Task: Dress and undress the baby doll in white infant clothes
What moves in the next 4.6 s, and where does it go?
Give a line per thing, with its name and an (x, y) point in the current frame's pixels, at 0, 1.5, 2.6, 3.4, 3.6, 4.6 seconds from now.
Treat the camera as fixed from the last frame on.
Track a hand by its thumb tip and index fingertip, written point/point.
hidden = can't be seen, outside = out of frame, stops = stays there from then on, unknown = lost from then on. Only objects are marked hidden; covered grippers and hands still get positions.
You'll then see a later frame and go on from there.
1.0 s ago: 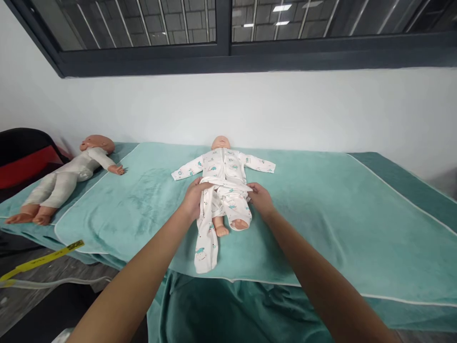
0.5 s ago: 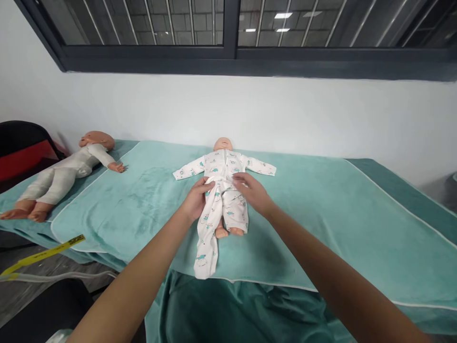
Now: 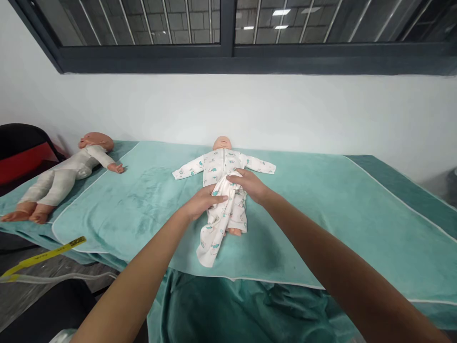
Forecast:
white printed baby pants: (224, 210) (222, 208) (223, 214) (222, 231) stops
left hand: (229, 194)/(229, 191) (217, 187)/(219, 184) (215, 205)/(215, 203) (214, 235)/(212, 230) (215, 236)/(212, 231) (214, 237)/(210, 233)
right hand: (227, 179)/(226, 178) (218, 204)/(214, 198) (216, 205)/(218, 204) (216, 226)/(218, 216) stops

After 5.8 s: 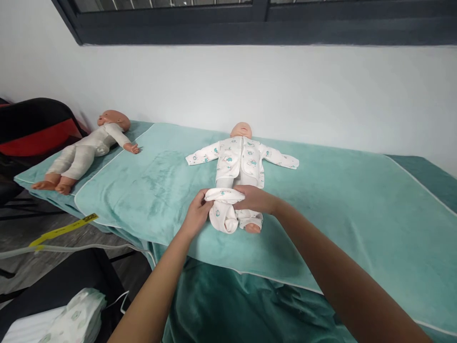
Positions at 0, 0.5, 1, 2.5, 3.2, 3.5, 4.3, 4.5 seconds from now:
left hand: (215, 200)/(216, 195) (219, 225)/(211, 209) (214, 211)/(212, 203) (217, 202)/(220, 200) (215, 186)/(211, 190) (215, 174)/(213, 178) (224, 180)/(220, 172) (225, 177)/(223, 172)
right hand: (232, 209)/(231, 202) (236, 207)/(238, 201) (231, 222)/(226, 209) (236, 192)/(236, 190) (234, 195)/(236, 194) (237, 195)/(236, 191) (242, 179)/(244, 169) (245, 174)/(250, 165)

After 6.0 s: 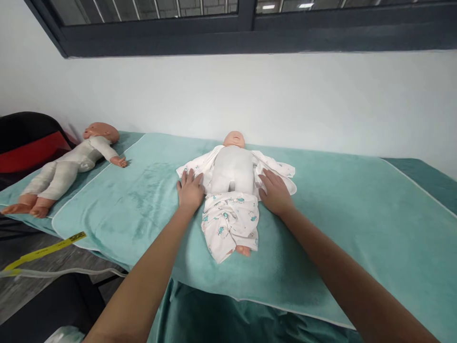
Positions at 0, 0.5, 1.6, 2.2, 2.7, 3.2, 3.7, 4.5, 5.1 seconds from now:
white printed baby pants: (231, 223) (231, 223) (231, 223) (231, 223) (231, 223) (229, 228) (230, 223) (233, 217) (235, 211)
left hand: (200, 187)/(203, 177) (202, 170)/(203, 166) (203, 172)/(209, 169) (203, 164)/(202, 156) (205, 177)/(205, 179) (212, 210)/(214, 206) (209, 194)/(213, 194) (214, 174)/(215, 178) (213, 169)/(214, 173)
right hand: (262, 190)/(257, 177) (262, 191)/(256, 175) (253, 162)/(250, 155) (250, 162)/(247, 156) (248, 194)/(253, 196) (247, 217)/(248, 212) (253, 204)/(255, 207) (253, 194)/(261, 200) (250, 166)/(252, 173)

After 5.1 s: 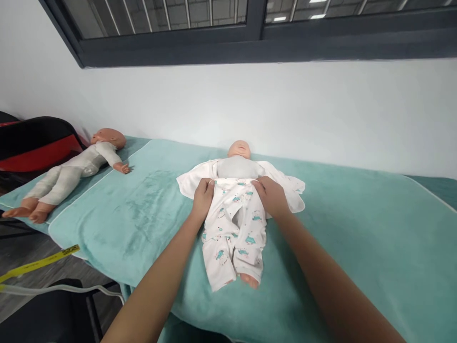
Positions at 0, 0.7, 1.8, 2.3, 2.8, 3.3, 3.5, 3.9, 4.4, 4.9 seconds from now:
white printed baby pants: (235, 229) (237, 222) (234, 225) (237, 224) (235, 225) (235, 227) (237, 224) (239, 220) stops
left hand: (213, 181)/(215, 185) (220, 173)/(219, 177) (217, 188)/(221, 184) (215, 185)/(215, 186) (213, 176)/(210, 179) (215, 174)/(213, 177) (218, 172)/(218, 175) (216, 164)/(216, 166) (219, 170)/(218, 173) (219, 180)/(221, 181)
right hand: (254, 180)/(256, 188) (250, 172)/(256, 180) (255, 192)/(254, 190) (259, 178)/(255, 179) (254, 190)/(259, 195) (257, 188)/(263, 193) (255, 180)/(259, 184) (256, 172)/(263, 179) (254, 171)/(261, 177) (257, 183)/(259, 187)

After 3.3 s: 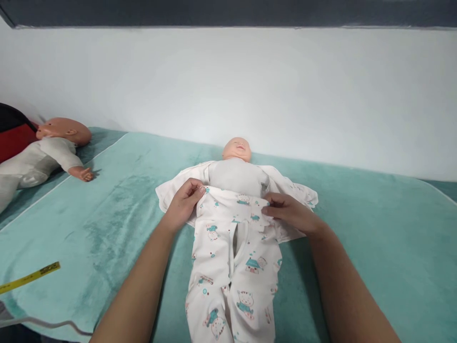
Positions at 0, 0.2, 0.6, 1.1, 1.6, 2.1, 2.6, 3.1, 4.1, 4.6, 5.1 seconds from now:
white printed baby pants: (233, 261) (235, 257) (236, 246) (236, 245) (239, 246) (240, 245) (242, 236) (239, 237) (235, 234) (233, 235) (231, 240)
baby doll with white cloth body: (235, 205) (235, 205) (235, 200) (236, 199) (238, 198) (238, 197) (240, 191) (240, 190) (240, 190) (237, 191) (237, 195)
left hand: (206, 189)/(204, 192) (210, 187)/(209, 190) (208, 172)/(208, 175) (211, 181)/(210, 184) (211, 196)/(214, 197) (206, 216)/(213, 214) (210, 206)/(216, 194) (209, 204)/(218, 194) (214, 197)/(219, 190) (218, 187)/(221, 183) (208, 189)/(212, 182)
right hand: (263, 210)/(269, 215) (260, 198)/(264, 202) (259, 183)/(268, 193) (257, 181)/(265, 189) (262, 202)/(263, 205) (263, 212)/(255, 210) (266, 203)/(265, 198) (262, 196)/(257, 194) (260, 203)/(255, 200) (252, 191)/(260, 191) (262, 191)/(262, 191)

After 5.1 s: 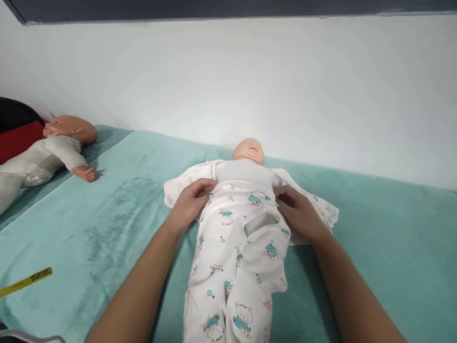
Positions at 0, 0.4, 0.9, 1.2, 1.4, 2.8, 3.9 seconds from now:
white printed baby pants: (239, 257) (238, 260) (237, 253) (236, 252) (235, 253) (241, 249) (228, 246)
left hand: (214, 198)/(219, 189) (223, 186)/(225, 183) (216, 174)/(215, 182) (218, 175)/(214, 180) (217, 179)/(218, 181) (227, 200)/(232, 195) (218, 187)/(216, 187)
right hand: (273, 202)/(273, 201) (268, 199)/(267, 197) (258, 169)/(259, 174) (255, 170)/(259, 172) (261, 176)/(262, 175) (270, 204)/(260, 197) (271, 207)/(263, 202)

